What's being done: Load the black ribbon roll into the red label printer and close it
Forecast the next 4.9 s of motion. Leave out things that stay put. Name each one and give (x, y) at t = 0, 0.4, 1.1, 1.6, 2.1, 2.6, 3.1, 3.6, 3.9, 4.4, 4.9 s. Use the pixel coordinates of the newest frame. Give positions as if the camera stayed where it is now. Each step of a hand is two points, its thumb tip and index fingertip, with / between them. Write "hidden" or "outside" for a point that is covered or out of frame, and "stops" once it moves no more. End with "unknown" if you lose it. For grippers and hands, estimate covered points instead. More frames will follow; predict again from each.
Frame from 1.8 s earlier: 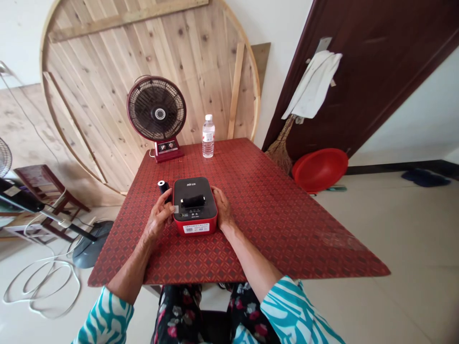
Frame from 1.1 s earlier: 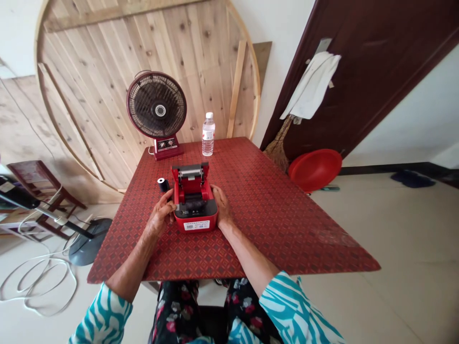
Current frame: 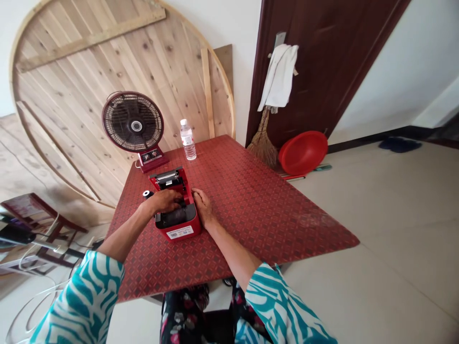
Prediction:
black ribbon roll with white core: (148, 195) (148, 195) (148, 195) (149, 197) (151, 198) (174, 203) (177, 205) (173, 204) stops
black ribbon roll with white core: (176, 205) (175, 204) (143, 214) stops
right hand: (195, 194)/(190, 190) (195, 194)/(189, 190) (195, 195)/(190, 191) (194, 195)/(189, 191) (194, 195)/(189, 191) (194, 194)/(188, 190) (194, 194)/(190, 190) (190, 174)/(181, 178) (197, 193)/(186, 196) (197, 194)/(189, 192) (196, 191)/(191, 189)

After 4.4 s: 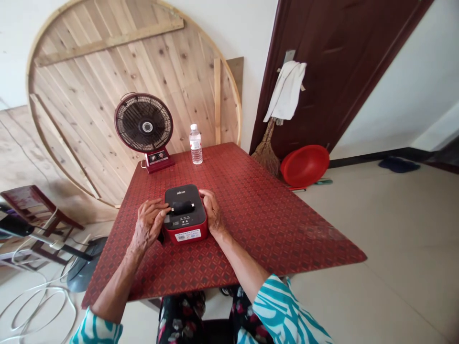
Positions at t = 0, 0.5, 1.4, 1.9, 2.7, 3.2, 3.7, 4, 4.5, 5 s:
black ribbon roll with white core: (182, 206) (182, 206) (182, 206) (182, 206) (182, 206) (182, 204) (182, 201) (147, 184) (157, 199) (157, 198)
left hand: (162, 213)/(170, 211) (160, 214)/(158, 204) (165, 218)/(165, 204) (166, 219)/(167, 206) (172, 206)/(173, 201) unknown

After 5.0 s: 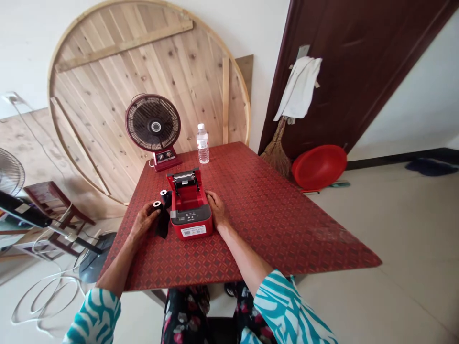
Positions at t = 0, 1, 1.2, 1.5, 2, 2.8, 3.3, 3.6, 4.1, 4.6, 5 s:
black ribbon roll with white core: (158, 208) (188, 201) stops
left hand: (161, 210)/(158, 204) (191, 205)/(196, 203) (189, 199)/(194, 199) (177, 208)/(189, 212) (181, 225)/(187, 211) (161, 208)/(166, 197) (172, 210)/(169, 195) (172, 211)/(172, 196) (174, 213)/(175, 198) (173, 213)/(173, 198) (172, 206)/(173, 196)
right hand: (209, 196)/(203, 192) (208, 196)/(202, 192) (208, 196)/(203, 192) (210, 194)/(205, 190) (209, 179)/(199, 182) (212, 193)/(205, 188) stops

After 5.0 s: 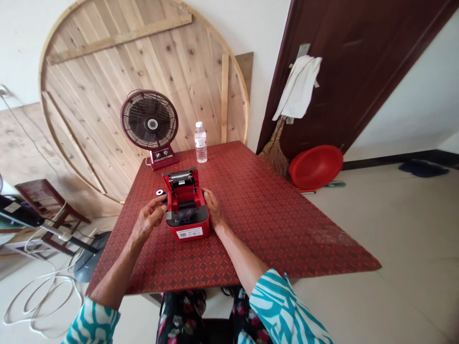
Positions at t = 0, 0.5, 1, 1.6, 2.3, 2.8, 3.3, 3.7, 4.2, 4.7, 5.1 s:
black ribbon roll with white core: (161, 194) (161, 194) (161, 194) (161, 194) (161, 194) (163, 196) (156, 194) (166, 197) (186, 201) (186, 203) (188, 206)
black ribbon roll with white core: (186, 204) (185, 202) (186, 200) (152, 210) stops
left hand: (168, 206)/(169, 196) (188, 204)/(194, 204) (188, 202)/(194, 195) (153, 210)/(149, 204) (153, 186)/(155, 178) (160, 199)/(163, 192) (155, 194)/(156, 190) (166, 200)/(168, 188) (188, 205)/(190, 199) (188, 205)/(192, 202) (181, 206)/(185, 206)

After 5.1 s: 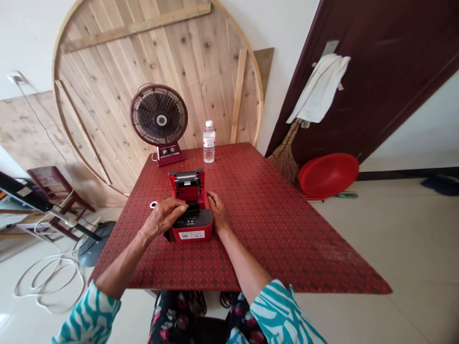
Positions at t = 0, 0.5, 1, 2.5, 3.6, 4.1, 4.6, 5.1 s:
left hand: (184, 207)/(189, 207) (186, 224)/(189, 216) (173, 214)/(181, 207) (172, 211)/(170, 198) (173, 214)/(172, 200) (174, 215)/(172, 202) (174, 196)/(180, 194) (184, 205)/(196, 204)
right hand: (208, 197)/(204, 192) (210, 175)/(201, 174) (212, 194)/(202, 196) (211, 192)/(205, 189) stops

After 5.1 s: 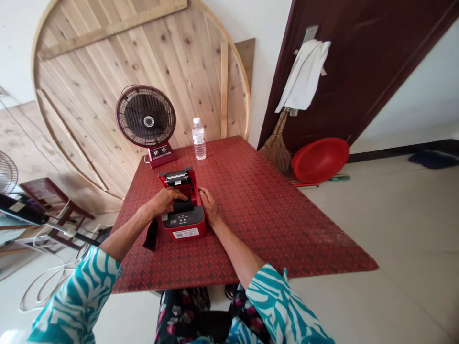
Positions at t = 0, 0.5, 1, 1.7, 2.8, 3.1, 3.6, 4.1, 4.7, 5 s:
black ribbon roll with white core: (183, 205) (184, 204) (181, 201) (159, 196) stops
black ribbon roll with white core: (147, 209) (147, 209) (147, 209) (147, 209) (165, 199) (182, 201) (183, 203) (184, 205) hidden hidden
left hand: (178, 206)/(190, 202) (178, 206)/(188, 201) (179, 204)/(185, 194) (158, 199)/(155, 194) (165, 206)/(167, 191) (185, 204)/(189, 196) (182, 206)/(189, 203) (178, 207)/(182, 210) (176, 217)/(179, 214) (162, 215)/(171, 205)
right hand: (201, 192)/(195, 187) (201, 192)/(196, 188) (201, 192)/(196, 188) (202, 193)/(196, 189) (201, 193)/(196, 189) (201, 193)/(195, 189) (201, 192)/(195, 188) (201, 193)/(196, 189) (201, 183)/(190, 187) (204, 190)/(192, 193)

